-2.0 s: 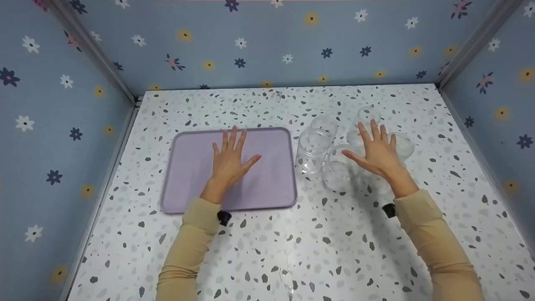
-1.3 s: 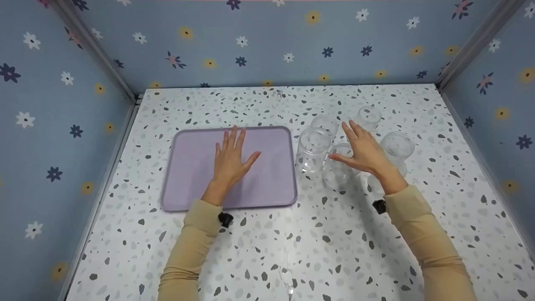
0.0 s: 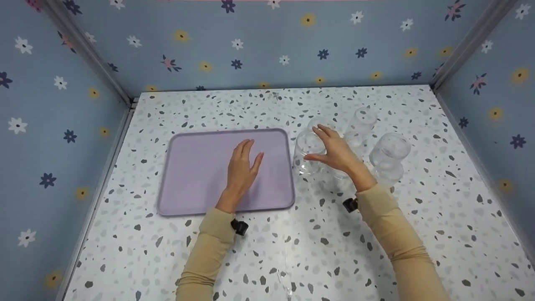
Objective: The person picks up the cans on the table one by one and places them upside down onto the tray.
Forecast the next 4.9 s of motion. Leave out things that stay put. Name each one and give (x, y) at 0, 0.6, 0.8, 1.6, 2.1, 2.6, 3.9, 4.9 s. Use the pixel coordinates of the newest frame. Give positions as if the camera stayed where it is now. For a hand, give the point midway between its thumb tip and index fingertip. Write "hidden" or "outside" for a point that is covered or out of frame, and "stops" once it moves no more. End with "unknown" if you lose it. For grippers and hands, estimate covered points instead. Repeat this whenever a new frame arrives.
tall clear plastic can: (308, 152) (308, 152) (308, 152) (305, 147) (299, 144) (294, 149) (289, 151) (277, 151)
left hand: (252, 143) (256, 145) (258, 145) (264, 145) (266, 143) (264, 145) (262, 142) (251, 143)

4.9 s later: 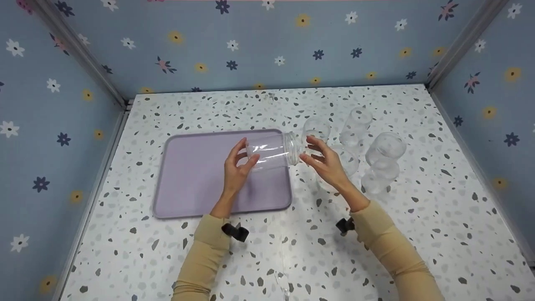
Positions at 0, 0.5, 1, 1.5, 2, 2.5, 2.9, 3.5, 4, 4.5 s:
tall clear plastic can: (273, 151) (260, 153) (247, 154) (233, 155) (225, 154) (215, 152) (204, 149) (191, 147) (182, 147) (179, 145)
left hand: (246, 144) (239, 142) (232, 140) (221, 138) (214, 137) (206, 134) (195, 130) (184, 127) (175, 125) (172, 124)
right hand: (298, 142) (305, 144) (315, 147) (319, 156) stops

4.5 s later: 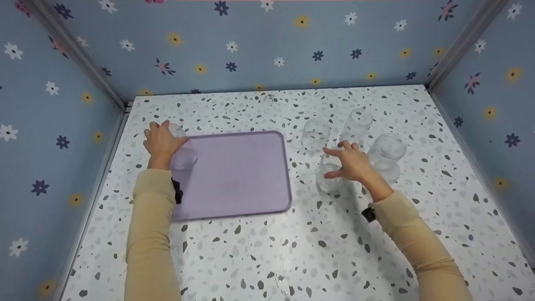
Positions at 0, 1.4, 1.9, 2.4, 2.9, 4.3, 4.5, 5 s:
wide clear plastic can: (333, 171) (333, 171) (333, 171) (329, 170) (323, 164) (306, 148) (302, 149) (295, 153)
left hand: (172, 126) (175, 125) (174, 121) (178, 115) (192, 111) (233, 121) (239, 123) (253, 130)
right hand: (318, 159) (318, 158) (318, 158) (316, 157) (314, 151) (310, 138) (308, 139) (305, 141)

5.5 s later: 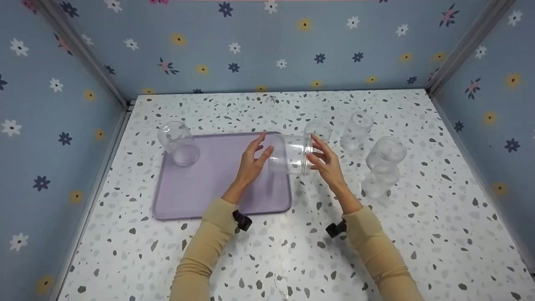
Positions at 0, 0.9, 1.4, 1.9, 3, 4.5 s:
wide clear plastic can: (291, 155) (288, 154) (288, 153) (285, 150) (260, 151) (235, 148)
left hand: (262, 137) (263, 141) (263, 140) (263, 135) (251, 132) (234, 129)
right hand: (304, 141) (301, 140) (301, 138) (300, 134) (301, 126) (303, 125)

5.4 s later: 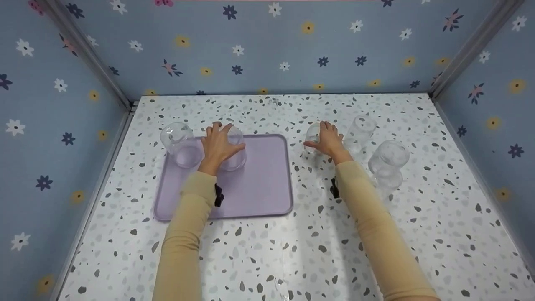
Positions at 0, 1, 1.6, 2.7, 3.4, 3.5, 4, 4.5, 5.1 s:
short clear plastic can: (318, 139) (318, 139) (317, 138) hidden (304, 133) (302, 134) (298, 137) (293, 142) (292, 143)
left hand: (232, 131) (232, 131) (234, 129) (249, 120) (262, 118) (264, 119) (271, 125) (275, 130) (278, 133)

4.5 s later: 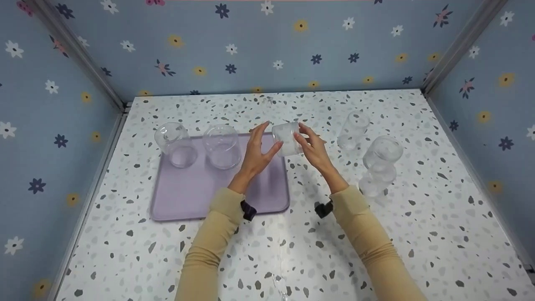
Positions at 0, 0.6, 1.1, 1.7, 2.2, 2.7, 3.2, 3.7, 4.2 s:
short clear plastic can: (288, 139) (287, 140) (287, 141) (286, 141) (278, 143) (271, 145) (265, 148) stops
right hand: (291, 125) (291, 127) (291, 130) (294, 128) (298, 129) (313, 134) (335, 136) (351, 143) (359, 150)

